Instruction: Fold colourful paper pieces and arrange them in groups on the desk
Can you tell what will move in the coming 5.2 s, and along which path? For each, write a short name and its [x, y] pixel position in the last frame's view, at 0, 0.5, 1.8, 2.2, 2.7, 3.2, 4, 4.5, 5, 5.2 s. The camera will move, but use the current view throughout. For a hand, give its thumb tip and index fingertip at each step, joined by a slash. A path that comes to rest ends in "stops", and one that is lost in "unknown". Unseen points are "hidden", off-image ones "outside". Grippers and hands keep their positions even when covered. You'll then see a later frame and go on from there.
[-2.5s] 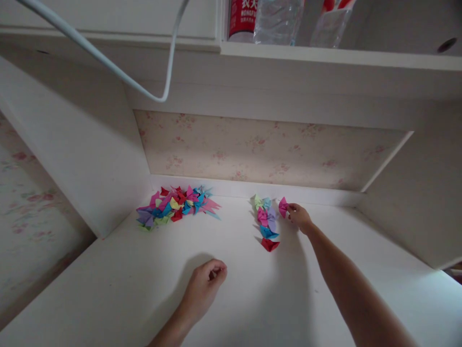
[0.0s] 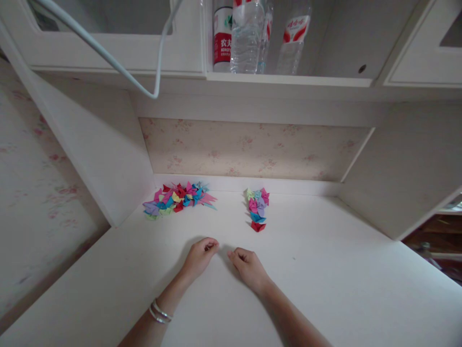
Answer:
light green paper crane: [165, 211] [165, 211] [165, 211] [165, 211] [166, 211] [168, 211] [202, 212] [261, 238] stops
left hand: [218, 245]/[220, 247] [219, 245]/[220, 247] [218, 245]/[220, 247] [218, 245]/[220, 247] [176, 217]/[178, 216] [163, 213]/[163, 214] [196, 216]/[197, 217] [252, 237]/[256, 232] [257, 235]/[261, 232] [255, 235]/[260, 230]
right hand: [229, 252]/[237, 266] [229, 253]/[238, 269] [227, 255]/[235, 269] [227, 256]/[235, 270] [226, 256]/[235, 269] [226, 256]/[235, 271] [225, 255]/[230, 272] [227, 261]/[229, 275] [223, 264]/[227, 276] [223, 264]/[226, 276]

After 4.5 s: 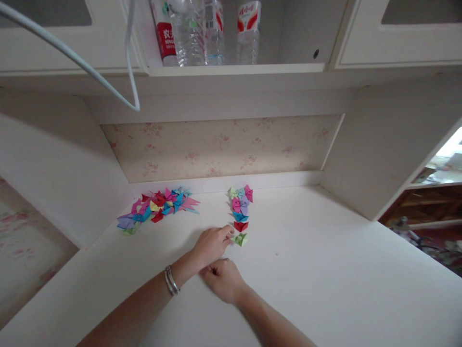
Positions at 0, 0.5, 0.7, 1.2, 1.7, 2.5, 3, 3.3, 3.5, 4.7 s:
yellow paper crane: [154, 206] [154, 206] [154, 206] [154, 206] [154, 206] [154, 206] [154, 206] [154, 206] [155, 207] [259, 215]
left hand: [231, 240]/[235, 234] [236, 236]/[242, 232] [235, 236]/[240, 230] [233, 235]/[238, 227] [220, 240]/[222, 234] [195, 251]/[200, 252] [195, 259]/[202, 256] [194, 254]/[204, 250] unknown
right hand: [205, 269]/[208, 284] [200, 274]/[206, 286] [201, 274]/[206, 285] [201, 274]/[207, 286] [202, 272]/[210, 285] [192, 222]/[198, 233] [157, 215]/[157, 212] [156, 208]/[162, 208] [158, 210]/[162, 211] [266, 213]/[265, 215]

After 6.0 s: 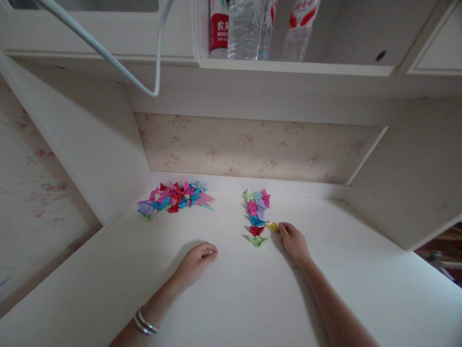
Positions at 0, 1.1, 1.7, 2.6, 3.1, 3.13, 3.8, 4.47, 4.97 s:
pink paper crane: hidden hidden hidden hidden [188, 185] [187, 185] [204, 210] [225, 252] [230, 248]
left hand: [217, 253]/[218, 255] [218, 253]/[218, 255] [218, 253]/[218, 254] [193, 201]/[194, 203] [191, 189]/[189, 191] [191, 189]/[189, 191] [204, 213]/[203, 211] [224, 248]/[222, 244] [216, 238]/[216, 237]
right hand: [281, 225]/[277, 227] [287, 226]/[284, 226] [285, 227]/[282, 226] [246, 265]/[242, 271] [249, 261]/[245, 267] [249, 261]/[245, 266] [245, 256]/[243, 260] [233, 251]/[230, 242] [234, 250]/[234, 248]

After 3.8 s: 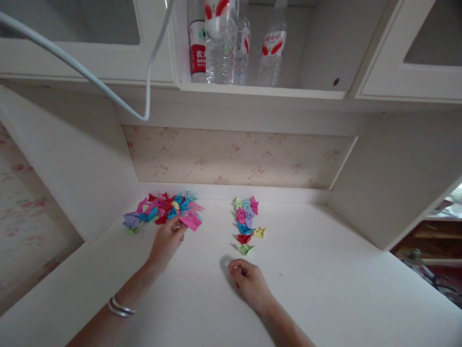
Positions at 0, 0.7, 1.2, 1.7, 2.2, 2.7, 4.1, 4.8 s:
pink paper crane: [190, 221] [210, 262] [215, 258] [215, 256] [216, 260] [215, 266] [266, 218] [260, 219]
left hand: [189, 224]/[189, 222] [208, 259]/[207, 255] [200, 249]/[201, 248] [209, 256]/[212, 255] [210, 258]/[212, 258] [211, 258]/[215, 258] [262, 212]/[263, 216] [258, 212]/[258, 216]
right hand: [230, 266]/[229, 270] [217, 262]/[215, 252] [218, 261]/[218, 259] [216, 265]/[216, 263] [213, 267]/[213, 266] [211, 272]/[210, 267] [216, 273]/[212, 270] [214, 276]/[208, 272]

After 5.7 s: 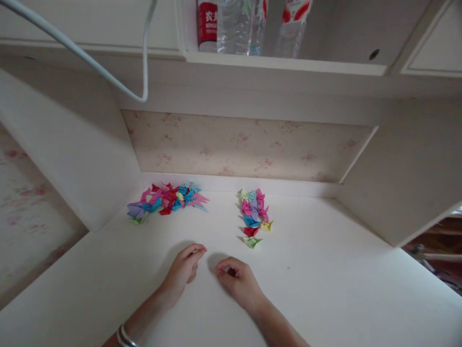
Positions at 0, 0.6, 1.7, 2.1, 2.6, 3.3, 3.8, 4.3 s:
blue paper crane: [189, 197] [189, 197] [203, 226] [208, 243] [209, 257] [214, 249] [209, 254] [208, 252]
left hand: [206, 251]/[206, 254] [197, 256]/[198, 256] [201, 247]/[204, 247] [203, 250]/[201, 257] [205, 265]/[201, 271] [210, 261]/[212, 262] [209, 262]/[211, 266] [209, 260]/[207, 269]
right hand: [220, 272]/[215, 273] [191, 215]/[190, 210] [206, 228]/[212, 220] [215, 248]/[217, 237] [216, 256]/[214, 246] [218, 250]/[215, 249] [207, 263]/[206, 252] [208, 259]/[206, 255]

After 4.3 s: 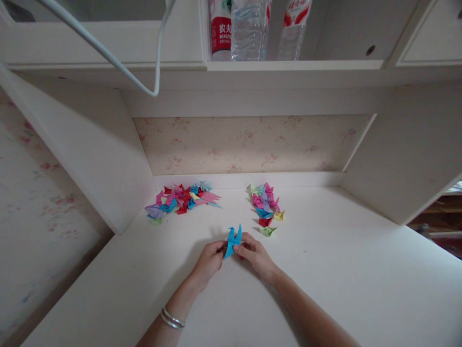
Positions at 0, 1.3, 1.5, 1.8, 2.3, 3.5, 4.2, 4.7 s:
blue paper crane: [233, 241] [243, 231] [246, 227] [264, 214] [293, 187] [277, 189] stops
left hand: [236, 247]/[234, 256] [234, 242]/[235, 243] [230, 241]/[232, 243] [227, 241]/[229, 245] [229, 237]/[231, 245] [230, 239]/[231, 251] [230, 239]/[231, 251] [230, 244]/[233, 254]
right hand: [235, 246]/[232, 243] [248, 231]/[246, 232] [252, 228]/[250, 229] [271, 216]/[268, 217] [295, 188]/[296, 190] [283, 190]/[281, 189] unknown

